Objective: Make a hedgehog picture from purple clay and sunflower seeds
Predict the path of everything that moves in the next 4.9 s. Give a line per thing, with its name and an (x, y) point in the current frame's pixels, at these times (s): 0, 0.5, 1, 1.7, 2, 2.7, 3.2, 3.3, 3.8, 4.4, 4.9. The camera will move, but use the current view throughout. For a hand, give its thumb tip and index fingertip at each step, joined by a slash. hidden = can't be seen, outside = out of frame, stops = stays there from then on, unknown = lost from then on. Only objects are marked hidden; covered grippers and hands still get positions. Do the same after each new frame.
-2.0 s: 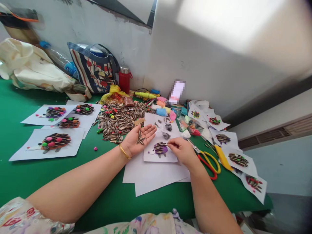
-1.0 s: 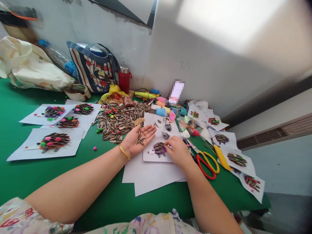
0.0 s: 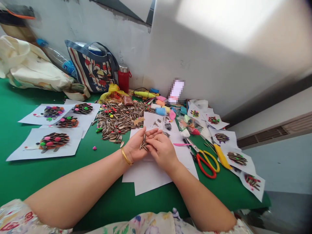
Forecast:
handful of sunflower seeds: (144, 143) (138, 137) (138, 137) (138, 137) (138, 137) (146, 148) (138, 139) stops
sunflower seed: hidden (170, 141) (166, 146) (164, 147) (164, 147) hidden hidden hidden hidden hidden hidden
sunflower seed: hidden hidden hidden hidden hidden hidden (153, 167) (153, 167) (153, 167) (153, 167) (162, 156)
left hand: (146, 127)/(158, 128) (139, 122)/(149, 122) (139, 123)/(148, 122) (139, 123)/(149, 122) (139, 123)/(149, 123) (150, 132)/(157, 134) (138, 124)/(149, 122) stops
right hand: (149, 145)/(145, 141) (173, 143)/(170, 142) (168, 147)/(166, 148) (166, 147)/(164, 149) (167, 147)/(165, 149) (154, 140)/(148, 138) (174, 146)/(172, 147) (173, 148)/(170, 149) (168, 149)/(166, 150) (168, 149)/(165, 150) (156, 166)/(150, 165)

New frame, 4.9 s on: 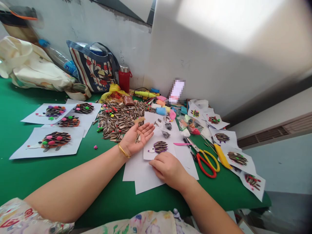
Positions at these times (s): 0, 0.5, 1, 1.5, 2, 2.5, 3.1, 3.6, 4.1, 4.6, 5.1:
handful of sunflower seeds: (138, 138) (138, 138) (138, 138) (139, 138) (139, 138) (140, 139) (143, 143) (145, 144) (143, 141) hidden hidden
sunflower seed: (162, 155) (170, 146) (168, 149) (166, 149) (165, 150) hidden hidden hidden hidden hidden hidden
left hand: (139, 123)/(149, 122) (138, 123)/(149, 122) (138, 123)/(149, 123) (138, 124)/(149, 123) (139, 123)/(149, 123) (140, 124)/(150, 123) (144, 127)/(156, 126) (146, 128)/(154, 129) (142, 124)/(154, 123) (140, 119)/(140, 113) (151, 137)/(155, 136)
right hand: (156, 165)/(151, 164) (173, 146)/(172, 147) (171, 149)/(169, 150) (168, 149)/(166, 149) (167, 149)/(165, 150) (166, 148)/(163, 147) (144, 142)/(141, 143) (149, 139)/(144, 138) (154, 137)/(150, 135) (175, 143)/(173, 144) (173, 148)/(171, 147)

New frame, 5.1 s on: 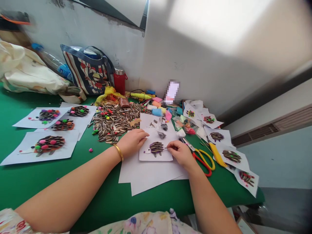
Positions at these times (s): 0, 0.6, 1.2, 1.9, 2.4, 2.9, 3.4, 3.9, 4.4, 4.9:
hedgehog picture card: (156, 150) (156, 150) (156, 150) (156, 150) (156, 150) (153, 151) (149, 152) (148, 153) stops
small bag of green clay: hidden hidden hidden hidden hidden hidden hidden (179, 128) (178, 122) (151, 138)
left hand: (147, 139)/(150, 137) (146, 139)/(149, 138) (146, 139)/(149, 138) (146, 139)/(149, 139) (146, 139)/(149, 139) (147, 142)/(151, 141) (147, 140)/(146, 141) (147, 134)/(138, 142) (146, 134)/(138, 141) (153, 135)/(152, 137)
right hand: (169, 148)/(167, 148) (169, 149)/(166, 148) (167, 147)/(164, 147) (166, 148)/(162, 148) (168, 148)/(166, 147) (171, 147)/(165, 143) (183, 139)/(178, 132) (179, 138)/(176, 132) (181, 125)/(179, 124) (155, 141)/(153, 132)

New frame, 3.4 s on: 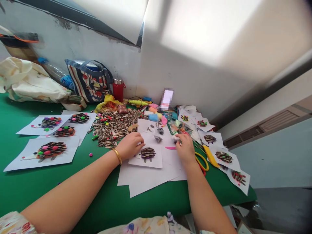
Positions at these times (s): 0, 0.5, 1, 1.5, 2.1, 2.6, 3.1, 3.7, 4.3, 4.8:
small bag of green clay: hidden (174, 132) (173, 126) (148, 141) (151, 146) (154, 142) (150, 145) (150, 147) (150, 147) (155, 142)
left hand: (145, 143)/(144, 145) (144, 138)/(136, 146) (143, 138)/(136, 145) (149, 138)/(149, 141) (148, 143)/(145, 146) (143, 137)/(141, 140) (148, 145)/(149, 146) (149, 146)/(147, 149) (148, 145)/(148, 146) (147, 141)/(147, 145)
right hand: (178, 142)/(174, 136) (175, 142)/(171, 136) (176, 129)/(174, 128) (152, 144)/(149, 136) (151, 149)/(148, 146) (154, 145)/(155, 139) (155, 146)/(152, 144) (155, 147)/(152, 146) (155, 146)/(153, 146) (159, 142)/(158, 141)

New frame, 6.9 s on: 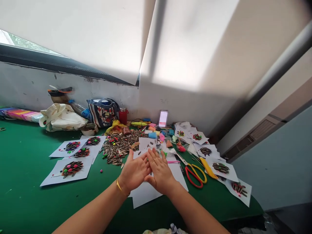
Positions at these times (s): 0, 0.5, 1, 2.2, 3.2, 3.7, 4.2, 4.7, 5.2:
left hand: (135, 148)/(153, 150) (149, 172)/(152, 164) (128, 155)/(130, 154) (124, 154)/(126, 155) (146, 208)/(148, 191) (147, 203)/(145, 202) (147, 203)/(146, 200) (148, 209)/(145, 206) outside
right hand: (142, 183)/(145, 155) (142, 196)/(146, 167) (161, 176)/(159, 164) (155, 180)/(150, 178) (160, 186)/(158, 178) (158, 184)/(157, 184) (158, 188)/(157, 185) (166, 231)/(161, 231) (159, 223)/(162, 224)

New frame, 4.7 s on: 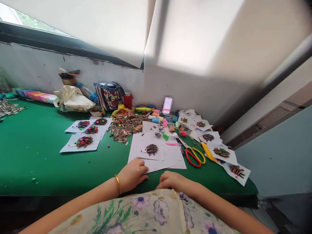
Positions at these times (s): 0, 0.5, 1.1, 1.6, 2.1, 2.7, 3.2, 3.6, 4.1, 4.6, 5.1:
left hand: (148, 177)/(145, 175) (137, 202)/(136, 208) (145, 187)/(148, 189) (171, 211)/(178, 206) (166, 191)/(162, 187) (164, 200)/(163, 197) (149, 148)/(149, 145) (154, 152)/(153, 149) (151, 152)/(152, 146) (152, 151)/(152, 145) (134, 133)/(149, 132)
right hand: (161, 193)/(158, 193) (156, 188)/(159, 189) (168, 186)/(159, 190) (163, 203)/(159, 204) (163, 155)/(160, 156) (157, 167)/(155, 170) (167, 146)/(163, 148) (156, 152)/(152, 150) (153, 154)/(150, 150) (153, 153)/(150, 149) (137, 168)/(137, 147)

